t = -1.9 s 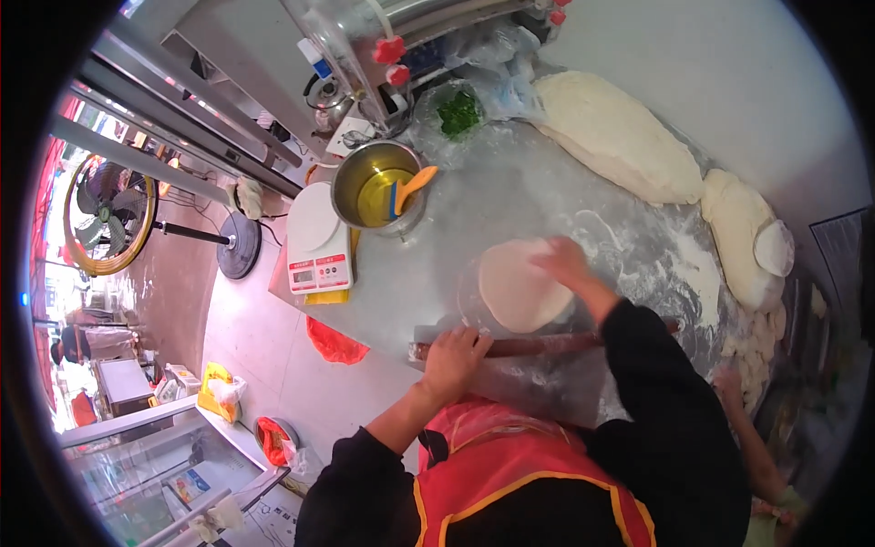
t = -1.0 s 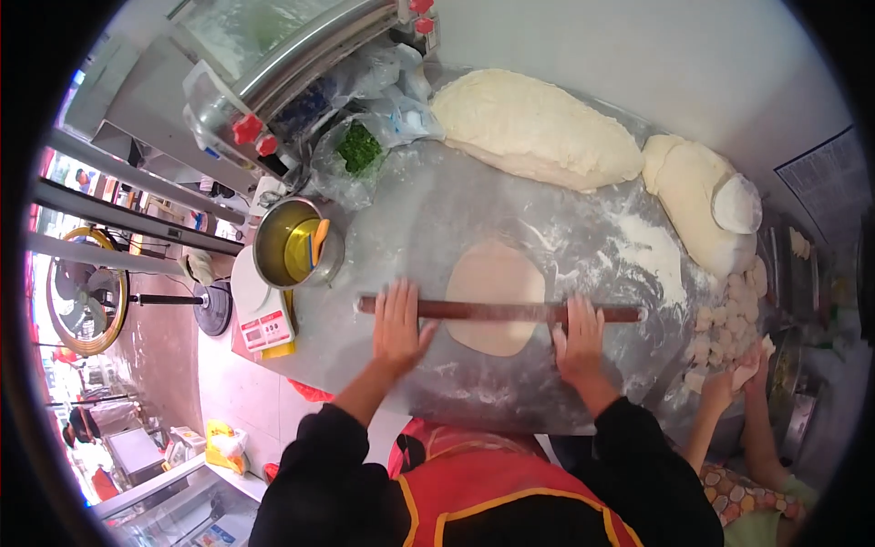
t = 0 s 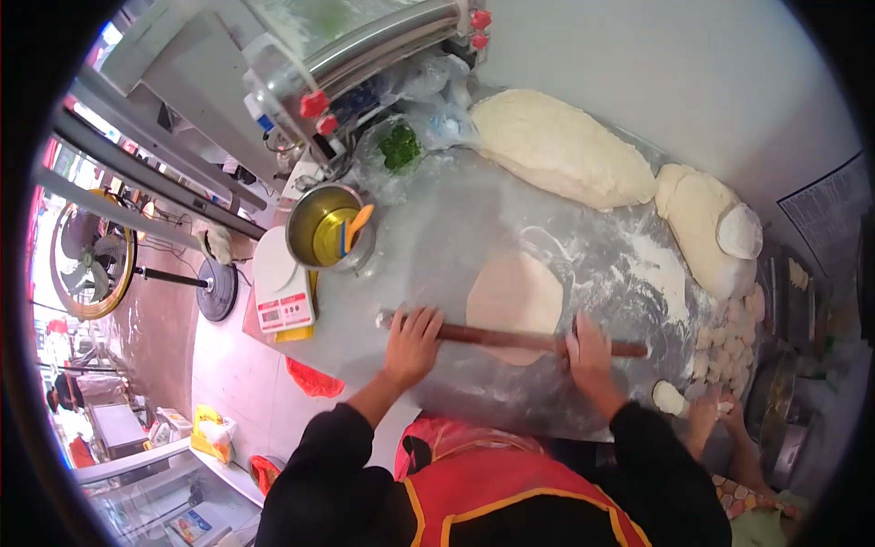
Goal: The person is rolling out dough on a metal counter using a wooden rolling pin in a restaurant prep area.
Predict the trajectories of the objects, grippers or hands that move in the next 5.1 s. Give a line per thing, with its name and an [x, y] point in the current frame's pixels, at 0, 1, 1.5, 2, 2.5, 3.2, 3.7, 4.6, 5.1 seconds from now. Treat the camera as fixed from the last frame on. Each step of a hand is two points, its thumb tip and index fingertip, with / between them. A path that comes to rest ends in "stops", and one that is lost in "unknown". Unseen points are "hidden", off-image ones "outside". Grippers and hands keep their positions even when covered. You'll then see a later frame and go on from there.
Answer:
wooden rolling pin: [511, 339] [504, 381] [534, 255] [516, 327] [508, 372] [539, 268] [517, 332] [509, 341] [457, 305]
flat round dough sheet: [514, 306] [505, 312] [515, 284] [515, 294] [484, 309] [522, 297] stops
left hand: [439, 341]/[441, 313] [431, 392]/[433, 378] [490, 187]/[473, 152] [447, 326]/[453, 314] [447, 389]/[448, 372] [512, 195]/[504, 157] [463, 288]/[457, 255] [421, 357]/[424, 334] [382, 380]/[379, 351]
right hand: [569, 341]/[582, 314] [533, 360]/[536, 339] [601, 225]/[620, 201] [535, 262]/[548, 247] [493, 271]/[503, 267] [621, 253]/[641, 232] [591, 340]/[611, 318] [580, 353]/[584, 322] [455, 249]/[453, 214]

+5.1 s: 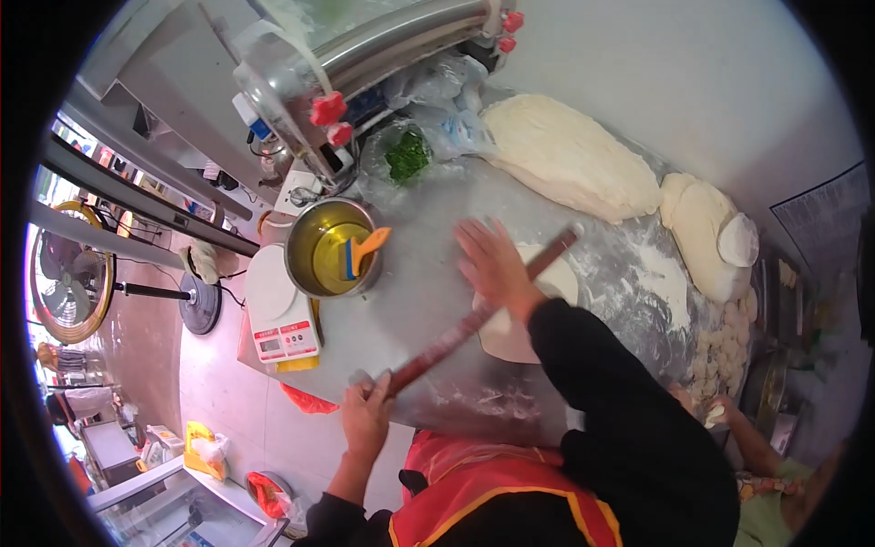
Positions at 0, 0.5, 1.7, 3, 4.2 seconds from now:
wooden rolling pin: [468, 325] [479, 324] [503, 416] [475, 356] [517, 369]
flat round dough sheet: [528, 304] [528, 304] [488, 347] [510, 321] [510, 321]
left hand: [391, 407]/[386, 377] [397, 403]/[392, 373] [437, 455]/[434, 448] [402, 436]/[385, 420] [428, 372]/[433, 354]
right hand: [463, 266]/[460, 229] [483, 273]/[484, 236] [443, 349]/[438, 337] [486, 309]/[480, 277] [585, 378]/[594, 351]

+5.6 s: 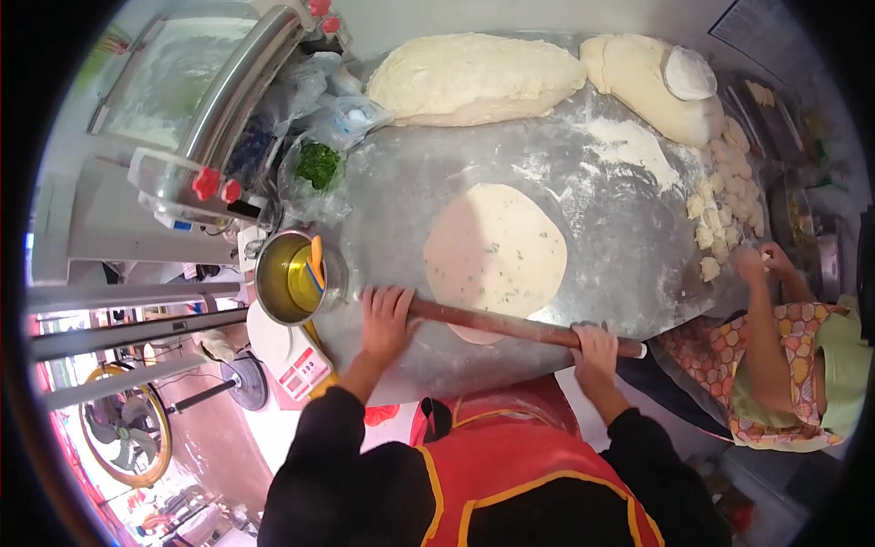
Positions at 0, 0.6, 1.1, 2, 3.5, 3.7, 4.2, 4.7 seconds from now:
wooden rolling pin: [500, 325] [434, 302] [490, 304] [518, 199] [496, 321] [504, 313] [501, 301] [364, 303]
left hand: [416, 321]/[404, 288] [430, 418]/[417, 422] [471, 419]/[457, 419] [444, 155]/[426, 123] [482, 423]/[463, 424] [489, 415]/[468, 420] [490, 406]/[470, 404] [417, 382]/[383, 368]
right hand: [574, 352]/[581, 326] [400, 264]/[384, 231] [464, 265]/[453, 245] [599, 160]/[612, 133] [520, 285]/[501, 261] [469, 276]/[450, 248] [560, 271]/[558, 230] [500, 246]/[501, 214]

